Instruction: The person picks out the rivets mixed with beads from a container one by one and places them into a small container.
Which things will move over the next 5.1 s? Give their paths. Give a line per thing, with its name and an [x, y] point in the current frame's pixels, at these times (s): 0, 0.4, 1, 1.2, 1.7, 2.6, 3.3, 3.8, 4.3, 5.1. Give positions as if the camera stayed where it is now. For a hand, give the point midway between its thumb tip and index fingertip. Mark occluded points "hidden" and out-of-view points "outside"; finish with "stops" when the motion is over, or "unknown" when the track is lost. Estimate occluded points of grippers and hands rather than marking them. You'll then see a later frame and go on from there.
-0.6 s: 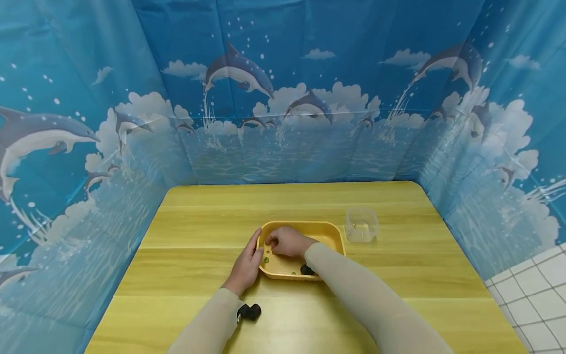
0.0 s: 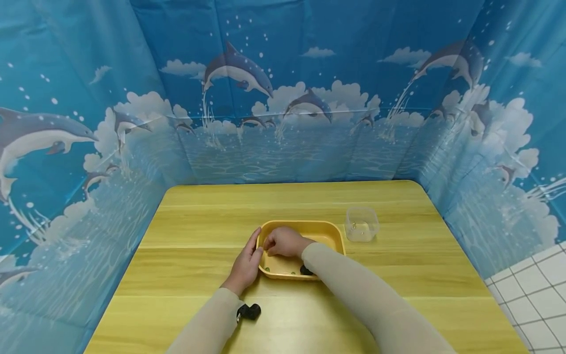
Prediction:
small metal rivet: hidden hidden hidden hidden hidden [269, 251] [277, 235] [298, 222] [331, 208] [350, 211]
right hand: [275, 253] [275, 253] [276, 253] [276, 252] [278, 252] [277, 249] [288, 236] [307, 222] [340, 209] [358, 211]

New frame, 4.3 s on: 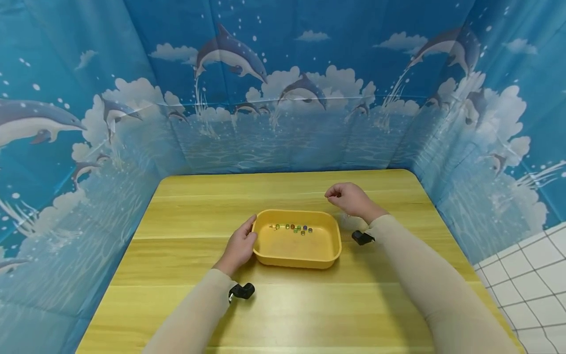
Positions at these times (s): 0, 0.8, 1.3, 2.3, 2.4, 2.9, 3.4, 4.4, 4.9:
small metal rivet: [326, 198] [345, 201] [347, 203] hidden hidden hidden hidden hidden hidden
right hand: [335, 198] [352, 201] [354, 200] [327, 201] [323, 202] [298, 209] [283, 218] [271, 231] [270, 236]

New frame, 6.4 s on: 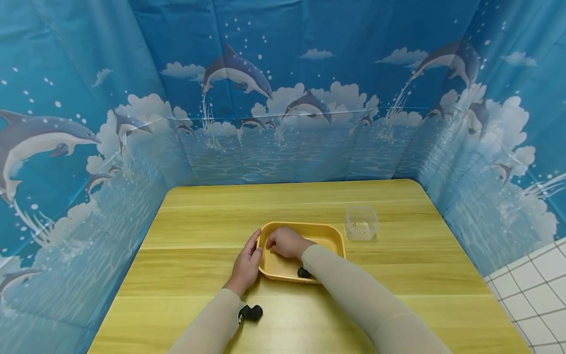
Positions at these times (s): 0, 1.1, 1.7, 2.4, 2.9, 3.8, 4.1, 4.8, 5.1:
small metal rivet: hidden hidden hidden [269, 247] [269, 244] [278, 234] [283, 229] [296, 217] [304, 215]
right hand: [278, 251] [279, 252] [280, 249] [280, 249] [279, 245] [288, 237] [292, 231] [305, 220] [312, 216]

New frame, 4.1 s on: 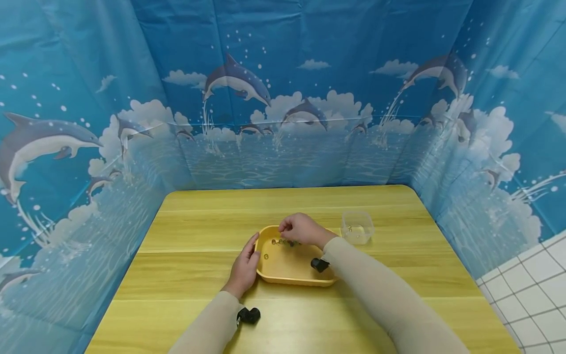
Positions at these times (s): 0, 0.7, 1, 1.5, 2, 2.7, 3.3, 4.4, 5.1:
small metal rivet: [280, 232] [293, 220] [301, 218] [314, 213] [332, 210] [350, 212] [355, 212] hidden hidden
right hand: [289, 234] [302, 223] [309, 219] [322, 215] [340, 210] [359, 210] [363, 212] [326, 216] [297, 227]

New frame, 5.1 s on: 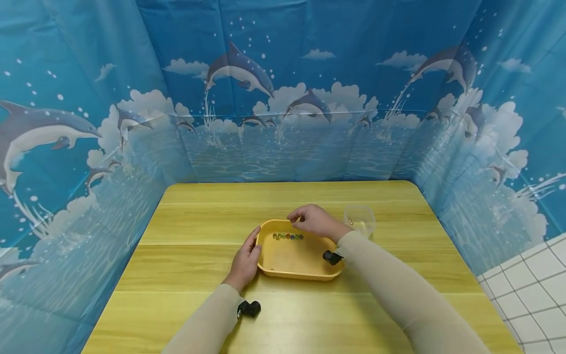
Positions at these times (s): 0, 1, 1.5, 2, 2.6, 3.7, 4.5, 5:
right hand: [299, 222] [285, 231] [282, 238] [282, 241] [283, 241] [286, 239] [284, 244] [284, 246]

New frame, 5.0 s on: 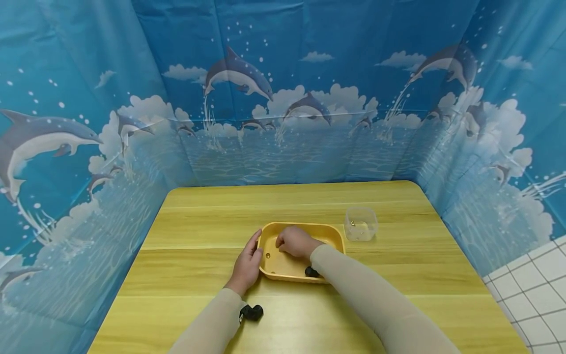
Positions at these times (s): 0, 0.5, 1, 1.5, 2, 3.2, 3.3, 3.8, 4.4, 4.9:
small metal rivet: hidden hidden hidden [277, 250] [277, 249] [295, 223] [303, 220] [335, 210] [354, 210] [358, 211]
right hand: [286, 249] [286, 249] [286, 251] [286, 252] [286, 249] [305, 224] [312, 220] [344, 211] [363, 210] [365, 211]

